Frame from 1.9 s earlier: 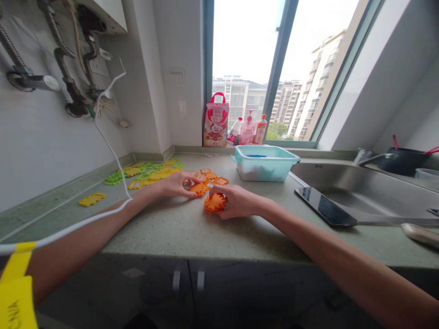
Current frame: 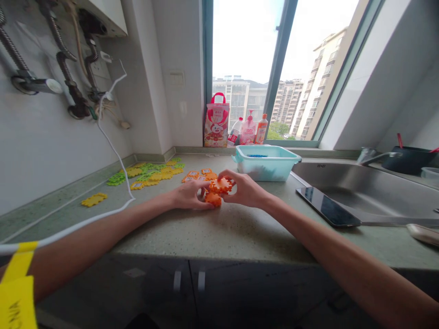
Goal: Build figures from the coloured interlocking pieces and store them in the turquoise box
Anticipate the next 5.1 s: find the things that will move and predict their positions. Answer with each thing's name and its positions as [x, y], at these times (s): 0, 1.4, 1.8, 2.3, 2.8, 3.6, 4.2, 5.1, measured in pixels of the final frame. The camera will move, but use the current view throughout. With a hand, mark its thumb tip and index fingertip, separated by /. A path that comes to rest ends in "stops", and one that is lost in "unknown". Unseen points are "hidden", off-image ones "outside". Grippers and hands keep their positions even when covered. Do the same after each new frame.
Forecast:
stack of orange interlocking pieces: [221, 186] [214, 196] [226, 167] [264, 119] [268, 156] stops
left hand: [211, 206]/[212, 196] [188, 171]/[189, 170] [187, 171]/[189, 169] [187, 171]/[189, 168] [186, 171]/[188, 169] [202, 191]/[204, 174] [212, 191]/[215, 177] [196, 191]/[197, 186]
right hand: [222, 196]/[219, 183] [214, 208]/[209, 193] [224, 176]/[221, 162] [257, 126]/[262, 118] [266, 146]/[273, 141] [219, 188]/[215, 186] unknown

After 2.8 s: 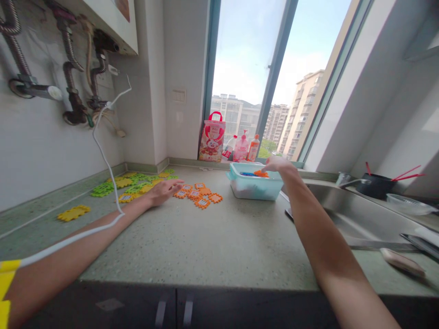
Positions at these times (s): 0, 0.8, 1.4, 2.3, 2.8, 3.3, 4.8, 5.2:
stack of orange interlocking pieces: hidden [213, 199] [215, 201] [219, 204] [212, 195] [216, 197] [213, 210] [210, 219]
orange piece with white centre: [202, 203] [202, 203] [202, 203] [202, 203] [202, 203] [202, 203] [202, 203] [209, 225]
left hand: [181, 186]/[183, 183] [196, 207]/[199, 189] [206, 207]/[210, 193] [190, 207]/[191, 202] [194, 214]/[191, 208] [193, 212]/[193, 206] [202, 205]/[201, 195] [201, 205]/[201, 196]
right hand: [260, 166]/[266, 162] [213, 204]/[209, 203] unknown

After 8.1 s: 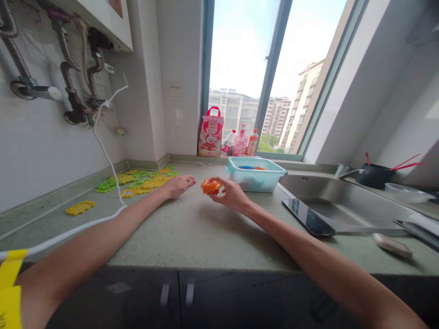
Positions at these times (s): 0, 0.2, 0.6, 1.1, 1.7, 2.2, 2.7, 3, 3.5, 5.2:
stack of orange interlocking pieces: [211, 186] [233, 164] [268, 159] [269, 161] hidden hidden hidden hidden hidden hidden
yellow interlocking piece: hidden hidden hidden hidden hidden [124, 179] [124, 179] [124, 179] [124, 179] [118, 163]
left hand: [196, 181]/[195, 181] [196, 181]/[195, 182] [196, 182]/[194, 184] [196, 182]/[193, 185] [196, 182]/[193, 185] [190, 179]/[187, 181] [191, 186]/[181, 183] [202, 189]/[187, 186] [188, 178]/[178, 179] [128, 165]/[123, 164]
right hand: [212, 194]/[209, 181] [234, 172]/[232, 160] [265, 164]/[269, 154] [265, 165]/[270, 157] [256, 164]/[255, 157] [222, 201]/[214, 196] stops

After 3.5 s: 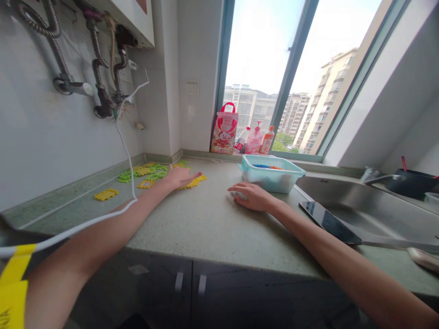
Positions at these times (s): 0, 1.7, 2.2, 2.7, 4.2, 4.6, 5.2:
yellow square interlocking piece: [106, 195] [106, 195] [106, 195] [133, 192] [185, 191] stops
yellow piece with white centre: [146, 185] [146, 185] [146, 185] [151, 182] [198, 186] stops
yellow interlocking piece: [142, 171] [137, 156] [119, 147] hidden hidden hidden hidden
yellow interlocking piece: hidden hidden hidden hidden hidden [168, 161] [195, 177]
left hand: [202, 173]/[191, 173] [146, 158]/[141, 156] [132, 149]/[132, 148] [148, 192]/[150, 185] unknown

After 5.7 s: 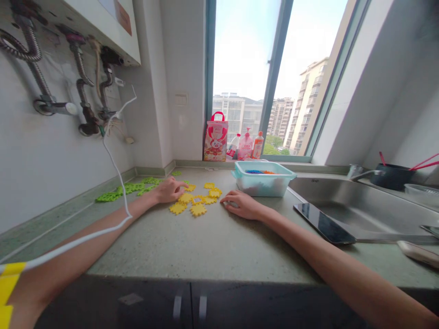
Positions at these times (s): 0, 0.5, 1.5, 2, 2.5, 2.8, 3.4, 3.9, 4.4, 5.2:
yellow toothed interlocking piece: [198, 210] [198, 210] [198, 210] [198, 210] [198, 210] [198, 210] [198, 210] [198, 210] [224, 228] hidden
stack of yellow interlocking pieces: hidden hidden [231, 206] [230, 202] [227, 211] [231, 201] [236, 207] [238, 205] [228, 223] [221, 209]
bunch of yellow square pieces: hidden hidden [199, 198] [198, 202] [201, 215] [196, 206] [195, 203] stops
left hand: [184, 191]/[188, 190] [199, 208]/[204, 193] [202, 202]/[205, 195] [200, 209]/[206, 196] [202, 223]/[204, 210] [197, 215]/[201, 206] [196, 209]/[202, 199] [196, 207]/[203, 194] [194, 209]/[200, 197] [196, 209]/[202, 198]
right hand: [226, 206]/[220, 204] [220, 200]/[218, 188] [235, 203]/[225, 197] [230, 207]/[225, 199] [221, 220]/[218, 213] [230, 208]/[225, 200] [238, 217]/[232, 209] [240, 213]/[233, 206] [231, 233]/[222, 224] [225, 220]/[217, 208]

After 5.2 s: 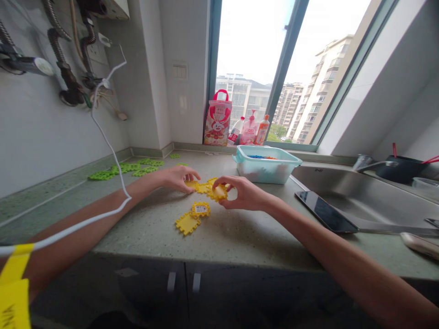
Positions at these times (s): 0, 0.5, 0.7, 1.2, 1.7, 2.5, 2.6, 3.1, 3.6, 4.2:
yellow square interlocking piece: [187, 223] [187, 223] [187, 223] [187, 223] [187, 223] [198, 191] [199, 189] [198, 188] [208, 177] hidden
stack of yellow interlocking pieces: [219, 192] [202, 208] [209, 203] [219, 191] [223, 188] [233, 181] [233, 180] [227, 180] [221, 189] [220, 191]
bunch of yellow square pieces: [193, 185] [200, 187] [201, 187] [201, 189] [188, 206] [198, 188] [199, 186] [198, 185] [208, 175] [219, 182]
left hand: [193, 191]/[199, 182] [201, 195]/[208, 184] [203, 196]/[210, 185] [201, 195]/[208, 184] [181, 217]/[200, 211] [198, 199]/[206, 190] [201, 194]/[207, 184] [198, 192]/[204, 178] [210, 184]/[210, 166] [220, 189]/[219, 167]
right hand: [222, 203]/[214, 191] [207, 220]/[197, 208] [217, 212]/[204, 202] [224, 200]/[215, 191] [226, 195]/[220, 185] [234, 188]/[230, 178] [234, 188]/[230, 179] [229, 187]/[225, 178] [223, 195]/[218, 185] [232, 172]/[227, 174]

